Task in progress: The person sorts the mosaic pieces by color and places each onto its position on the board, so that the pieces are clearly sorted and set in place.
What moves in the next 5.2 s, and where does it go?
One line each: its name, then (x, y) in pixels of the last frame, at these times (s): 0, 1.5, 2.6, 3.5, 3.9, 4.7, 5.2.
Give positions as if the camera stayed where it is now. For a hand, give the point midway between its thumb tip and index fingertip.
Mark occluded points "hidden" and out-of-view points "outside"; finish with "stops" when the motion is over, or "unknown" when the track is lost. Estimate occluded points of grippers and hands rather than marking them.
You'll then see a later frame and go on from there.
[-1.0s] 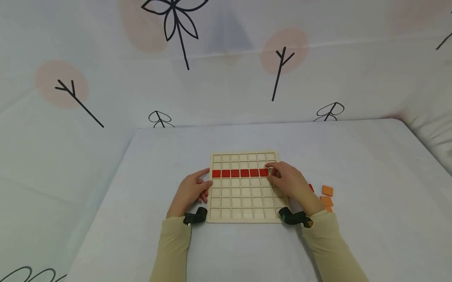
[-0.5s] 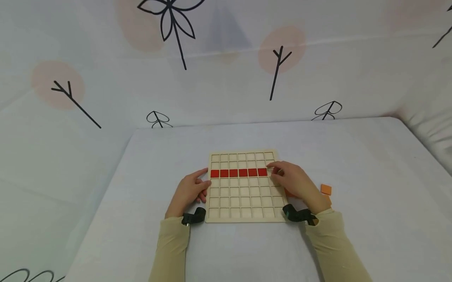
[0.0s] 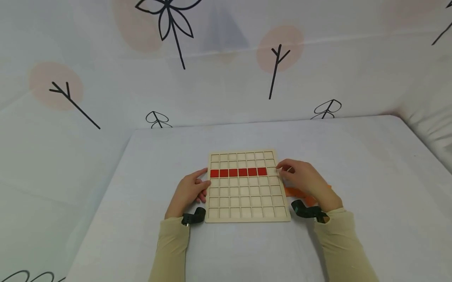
red square tile: hidden (306, 187) (304, 183) (297, 171) (294, 171) (284, 171) (279, 170)
right hand: (286, 171) (311, 186) (311, 185) (304, 174) (300, 172) (292, 171) (287, 171)

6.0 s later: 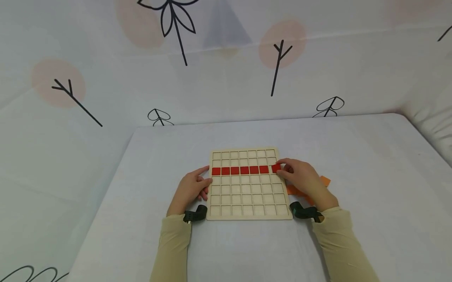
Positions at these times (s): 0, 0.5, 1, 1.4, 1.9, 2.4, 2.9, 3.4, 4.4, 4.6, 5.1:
right hand: (284, 169) (284, 169) (283, 169) (283, 169) (284, 166) (290, 170) (298, 169) (312, 166) (329, 174) (330, 176) (329, 180)

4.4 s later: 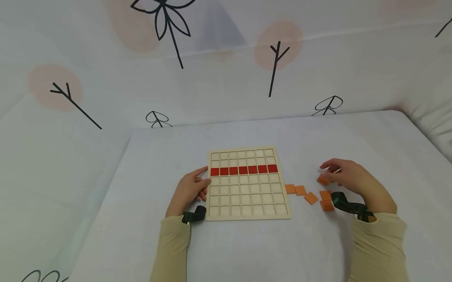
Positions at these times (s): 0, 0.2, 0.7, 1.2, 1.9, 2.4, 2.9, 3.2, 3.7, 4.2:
orange square tile: (323, 180) (323, 180) (322, 180) (322, 179) (320, 172) (312, 169) (303, 166) (298, 165) (288, 165) (274, 166)
right hand: (327, 174) (328, 176) (328, 180) (328, 180) (323, 174) (317, 170) (307, 167) (302, 166) (291, 165) (279, 164)

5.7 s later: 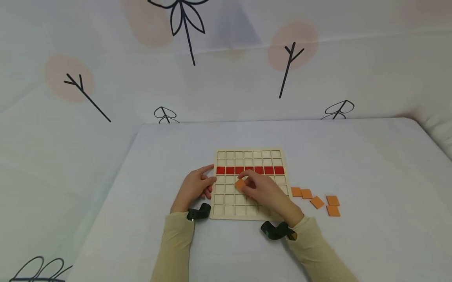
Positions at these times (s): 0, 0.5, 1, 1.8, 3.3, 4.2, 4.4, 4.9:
orange square tile: (240, 185) (231, 182) (225, 179) (222, 179) stops
right hand: (246, 185) (237, 182) (231, 178) (229, 179) (233, 186) (258, 179) (266, 178) (281, 176)

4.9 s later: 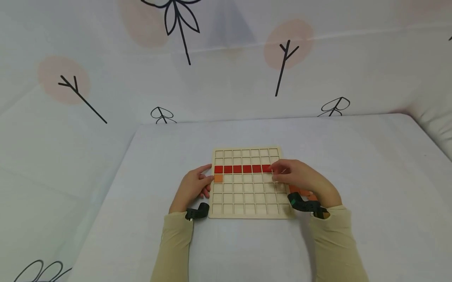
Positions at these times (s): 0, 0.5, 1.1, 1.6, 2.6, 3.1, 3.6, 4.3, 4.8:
orange square tile: (294, 189) (294, 189) (294, 189) (294, 189) (292, 182) (293, 181) (292, 181) (286, 176) (275, 176)
right hand: (278, 174) (293, 179) (299, 186) (299, 188) (299, 183) (298, 182) (297, 179) (291, 173) (279, 172)

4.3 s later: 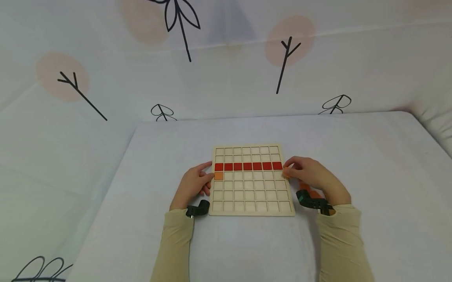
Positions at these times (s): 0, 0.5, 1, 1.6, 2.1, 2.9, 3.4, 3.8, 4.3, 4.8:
orange square tile: (287, 174) (276, 174) (264, 171) (249, 171) (237, 174) (230, 175) stops
right hand: (291, 171) (279, 170) (268, 169) (256, 172) (243, 175) (236, 175) (238, 176) (237, 175) (235, 177) (243, 178)

